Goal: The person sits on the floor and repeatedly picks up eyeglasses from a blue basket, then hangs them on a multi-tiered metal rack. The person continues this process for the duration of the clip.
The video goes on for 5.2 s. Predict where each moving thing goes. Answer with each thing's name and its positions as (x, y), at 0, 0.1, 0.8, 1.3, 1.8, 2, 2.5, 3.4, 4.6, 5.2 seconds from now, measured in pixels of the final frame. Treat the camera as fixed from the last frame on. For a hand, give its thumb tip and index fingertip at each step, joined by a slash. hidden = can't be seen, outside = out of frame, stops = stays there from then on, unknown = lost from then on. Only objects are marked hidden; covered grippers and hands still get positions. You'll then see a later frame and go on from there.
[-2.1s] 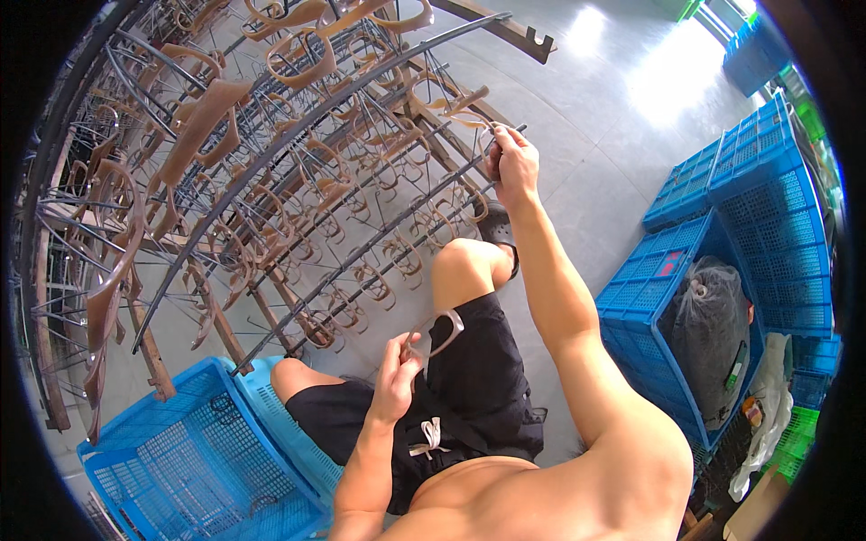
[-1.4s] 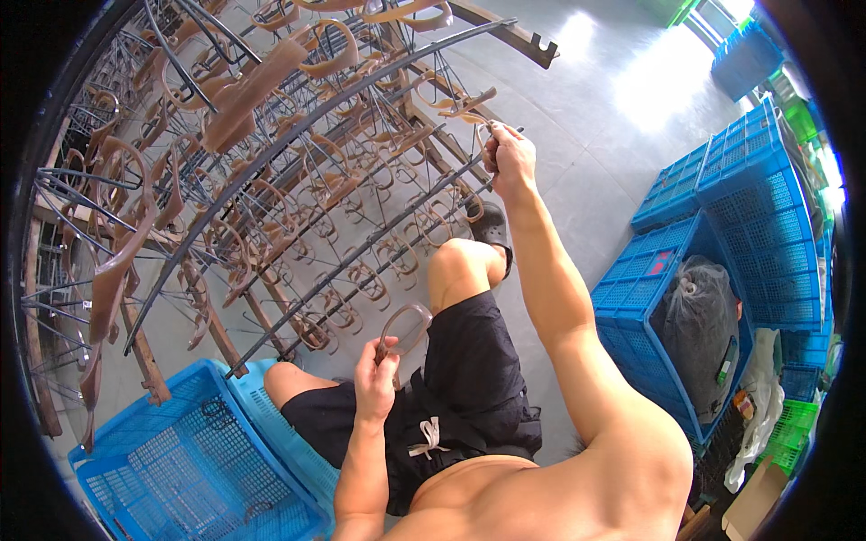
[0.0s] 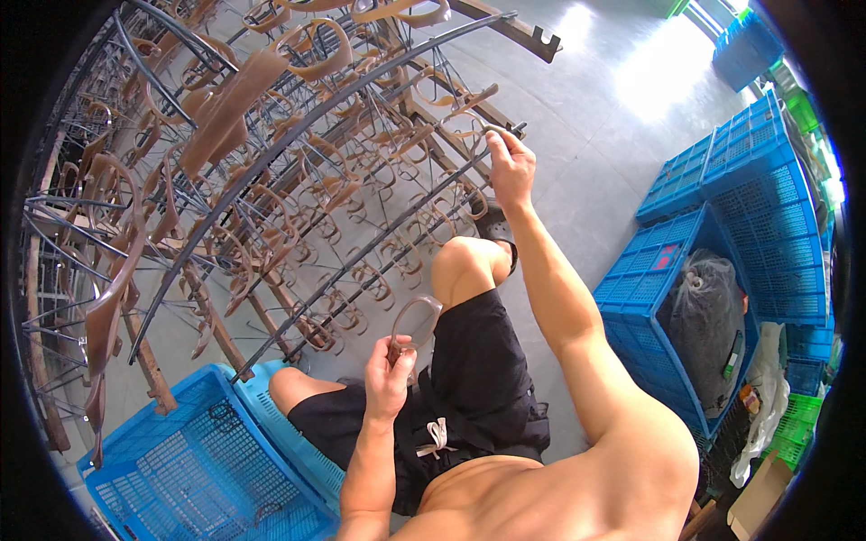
brown eyeglass frame: (405, 337) (405, 338) (445, 211) (435, 165) (428, 171) (423, 176) (439, 163) hidden (441, 172) (441, 172)
brown eyeglass frame: hidden hidden hidden hidden hidden hidden hidden hidden (362, 303) (395, 200)
brown eyeglass frame: hidden hidden hidden hidden hidden hidden hidden hidden (358, 392) (422, 410)
left hand: (410, 354)/(408, 342) (410, 355)/(407, 343) (278, 367)/(261, 350) (266, 442)/(266, 448) (284, 447)/(285, 451) (286, 449)/(287, 453) (279, 439)/(283, 442) (244, 398)/(246, 399) (376, 418)/(369, 410) (393, 416)/(396, 405)
right hand: (492, 138)/(485, 134) (496, 131)/(491, 128) (462, 199)/(450, 206) (453, 150)/(446, 153) (441, 161)/(438, 156) (439, 162)/(435, 163) (462, 157)/(457, 139) (373, 375)/(366, 361) (374, 284)/(368, 290) (411, 192)/(401, 195)

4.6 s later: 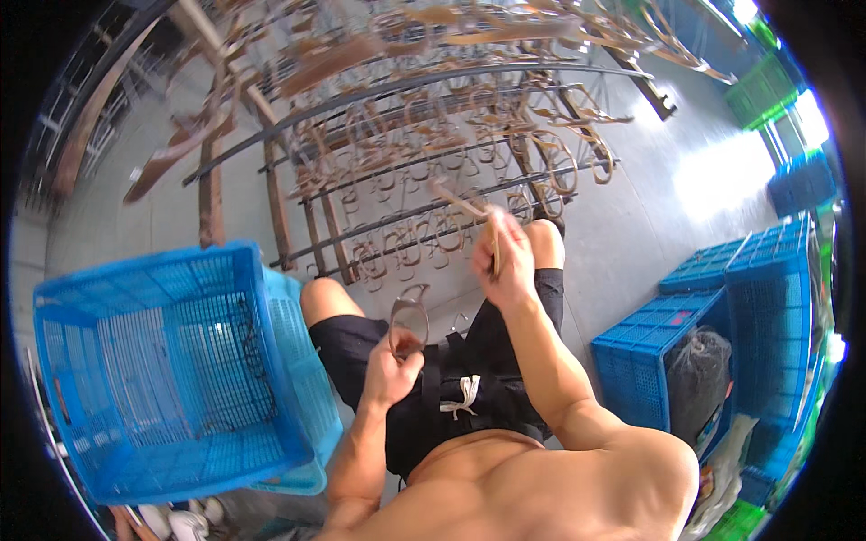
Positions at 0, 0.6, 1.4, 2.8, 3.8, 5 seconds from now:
brown eyeglass frame: (480, 226) (516, 166) (504, 166) (512, 173) stops
brown eyeglass frame: (410, 321) (470, 356) (468, 372) (462, 191) (448, 195) (467, 194)
brown eyeglass frame: (403, 338) (425, 333) (426, 368) (349, 328) (367, 328) (421, 206)
left hand: (417, 353)/(413, 343) (441, 353)/(449, 343) (435, 399)/(447, 378) (354, 322)/(355, 311) (370, 329)/(366, 325) (263, 367)/(248, 372)
right hand: (492, 217)/(482, 220) (530, 166)/(520, 166) (514, 167)/(511, 164) (479, 185)/(473, 180) (453, 185)/(454, 179) (432, 213)/(434, 203)

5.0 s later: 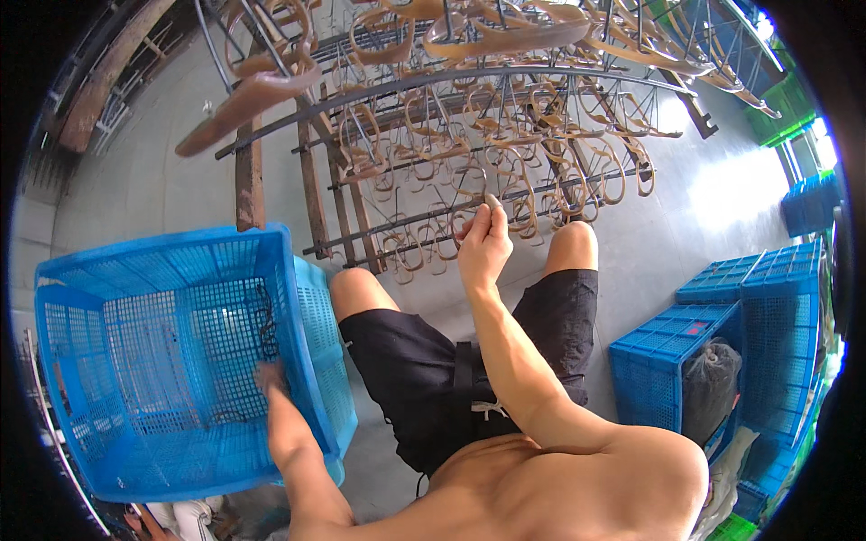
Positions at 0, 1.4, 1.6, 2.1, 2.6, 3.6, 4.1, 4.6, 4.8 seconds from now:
brown eyeglass frame: (472, 200) (457, 187) (450, 188) (462, 192) (456, 193) (456, 201) stops
brown eyeglass frame: hidden hidden hidden (257, 316) (367, 319) (369, 242) (392, 216) (385, 224) (377, 228)
left hand: (279, 357)/(262, 360) (281, 349)/(273, 348) (277, 341)/(275, 346) (261, 314)/(253, 322) (342, 311)/(352, 308) (347, 261)/(352, 253) (372, 209)/(375, 213) (365, 217)/(375, 221) (362, 221)/(370, 227)
right hand: (481, 209)/(482, 198) (466, 189)/(466, 182) (464, 189)/(463, 183) (472, 183)/(465, 183) (467, 198)/(462, 195) (405, 282)/(419, 240) (414, 196)/(406, 196) (392, 208)/(388, 202) (387, 209)/(391, 195)

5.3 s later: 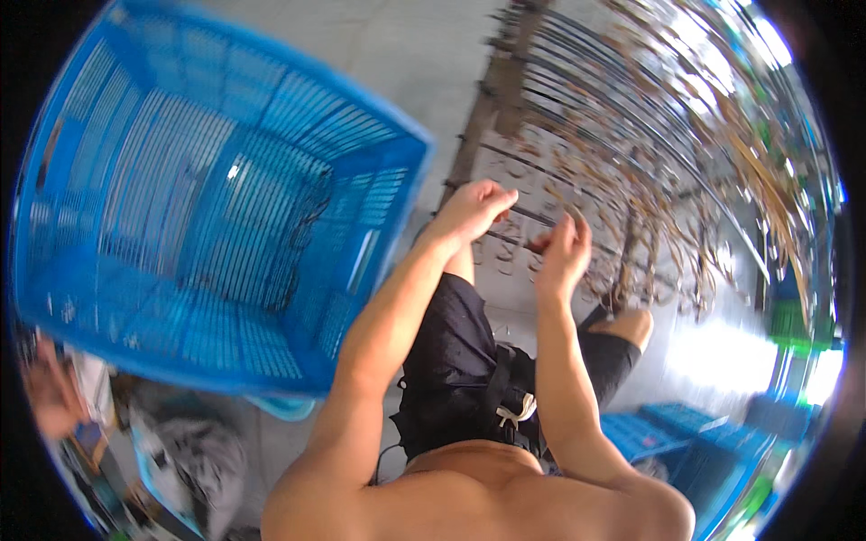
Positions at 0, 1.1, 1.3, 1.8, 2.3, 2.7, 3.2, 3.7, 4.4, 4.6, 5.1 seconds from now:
brown eyeglass frame: hidden (514, 344) (601, 368) (713, 312) (710, 297) (709, 296) (709, 292) (704, 290) (706, 291) (727, 308) (727, 308)
brown eyeglass frame: hidden (485, 377) (561, 370) (628, 322) (646, 302) (641, 302) (633, 303) (643, 307) (656, 312) (663, 313) (682, 285)
left hand: (505, 187)/(500, 202) (502, 322)/(482, 338) (579, 340)/(558, 345) (621, 331)/(623, 320) (642, 305)/(641, 298) unknown
right hand: (564, 222)/(558, 218) (536, 341)/(541, 290) (609, 359)/(595, 342) (705, 317)/(703, 311) (701, 296)/(699, 289) (701, 296)/(700, 289) (699, 294)/(696, 286) (691, 292)/(690, 283) (698, 290)/(693, 285) (698, 309)/(707, 304) (684, 292)/(682, 283)

